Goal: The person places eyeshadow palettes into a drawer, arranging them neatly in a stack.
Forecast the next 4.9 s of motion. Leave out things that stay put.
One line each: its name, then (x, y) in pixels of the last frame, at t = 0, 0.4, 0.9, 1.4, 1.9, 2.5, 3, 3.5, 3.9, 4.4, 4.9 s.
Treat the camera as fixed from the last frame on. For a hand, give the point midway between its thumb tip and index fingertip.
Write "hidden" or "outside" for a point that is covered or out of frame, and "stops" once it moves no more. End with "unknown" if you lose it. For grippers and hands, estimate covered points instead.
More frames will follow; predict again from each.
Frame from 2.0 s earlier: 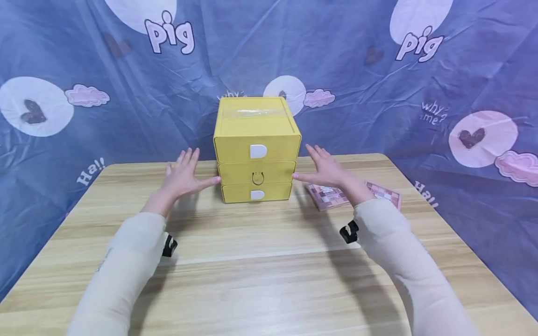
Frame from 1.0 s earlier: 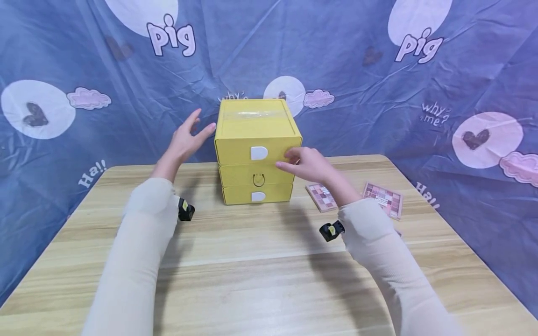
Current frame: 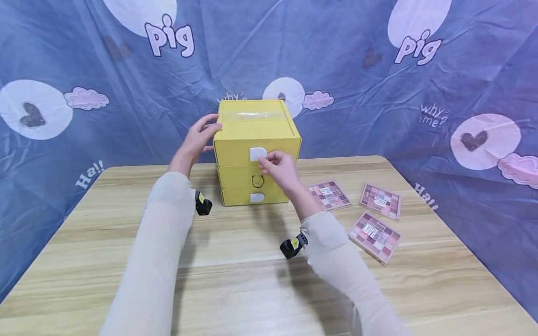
yellow drawer with white tab: (257, 152) (257, 153) (258, 157) (259, 163) (260, 168) (261, 173) (260, 175) (261, 178) (261, 179) stops
right hand: (265, 160) (265, 160) (267, 167) (270, 180) (269, 189) (271, 198) (271, 204) (272, 212) (272, 215) (272, 218) (274, 219)

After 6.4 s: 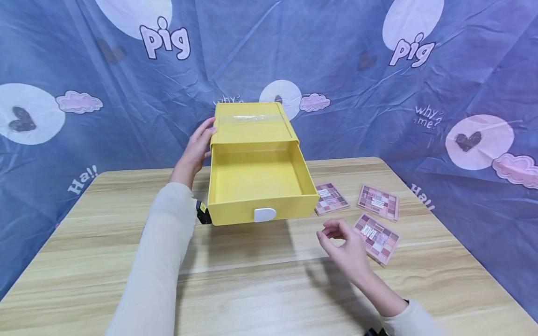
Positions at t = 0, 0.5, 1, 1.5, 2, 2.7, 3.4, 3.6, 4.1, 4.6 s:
pink eyeshadow palette: (375, 239) (375, 239) (375, 239) (368, 238) (368, 237) (368, 238) (365, 232) (367, 224) (364, 202) (356, 175)
right hand: (327, 234) (347, 236) (375, 230) (385, 237) (389, 243) (387, 248) (386, 237) (389, 230) (386, 209) (385, 179)

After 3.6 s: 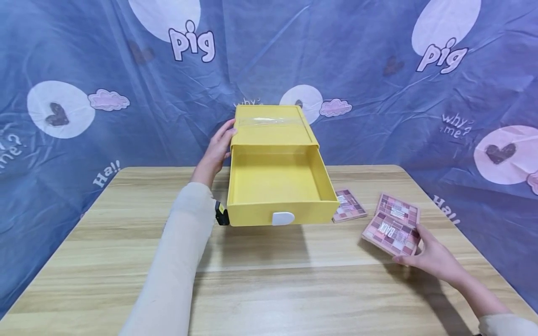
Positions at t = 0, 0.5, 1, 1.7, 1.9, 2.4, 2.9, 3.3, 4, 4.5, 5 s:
pink eyeshadow palette: (392, 235) (391, 211) (385, 183) (367, 153) (358, 150) (327, 148) (298, 155) (281, 162) (264, 177) (260, 185) (258, 189)
right hand: (412, 242) (410, 220) (410, 188) (394, 154) (384, 151) (351, 148) (321, 153) (304, 161) (283, 175) (278, 180) (276, 186)

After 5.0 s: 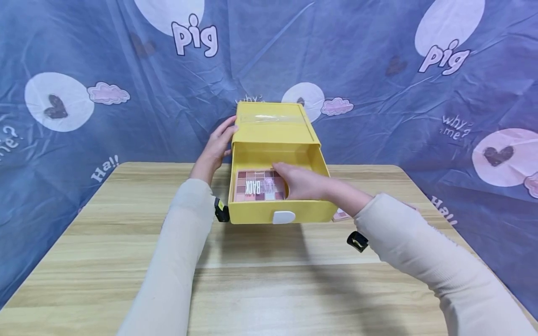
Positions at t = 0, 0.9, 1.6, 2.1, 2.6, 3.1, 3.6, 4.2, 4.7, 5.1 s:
right hand: (279, 184) (279, 184) (295, 143) (341, 129) (365, 142) (362, 166) (358, 186) (353, 203) (353, 207) (353, 210)

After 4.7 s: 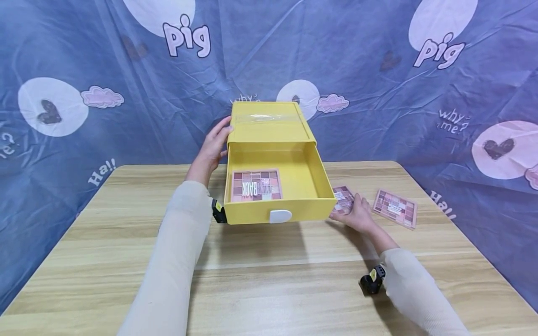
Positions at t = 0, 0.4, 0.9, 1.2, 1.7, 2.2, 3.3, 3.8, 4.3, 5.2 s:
pink eyeshadow palette: (342, 201) (341, 203) (342, 203) (343, 202) (342, 202) (341, 199) (341, 175) (346, 165) (347, 153) (335, 137)
right hand: (352, 206) (353, 208) (353, 209) (354, 210) (354, 210) (355, 207) (359, 181) (372, 166) (376, 152) (367, 132)

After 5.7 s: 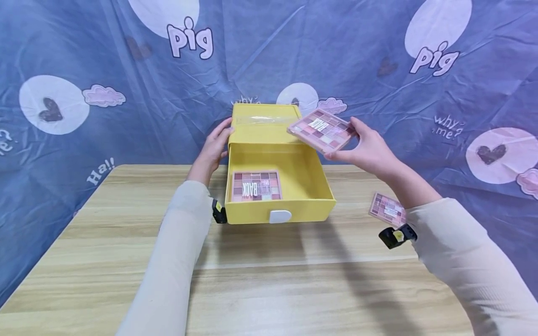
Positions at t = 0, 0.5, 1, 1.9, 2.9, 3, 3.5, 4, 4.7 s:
pink eyeshadow palette: (322, 132) (302, 139) (285, 151) (271, 168) (266, 179) (265, 180) (260, 182) (257, 183) (255, 184)
right hand: (342, 138) (327, 141) (310, 153) (296, 168) (289, 176) (288, 177) (282, 182) (278, 182) (275, 173)

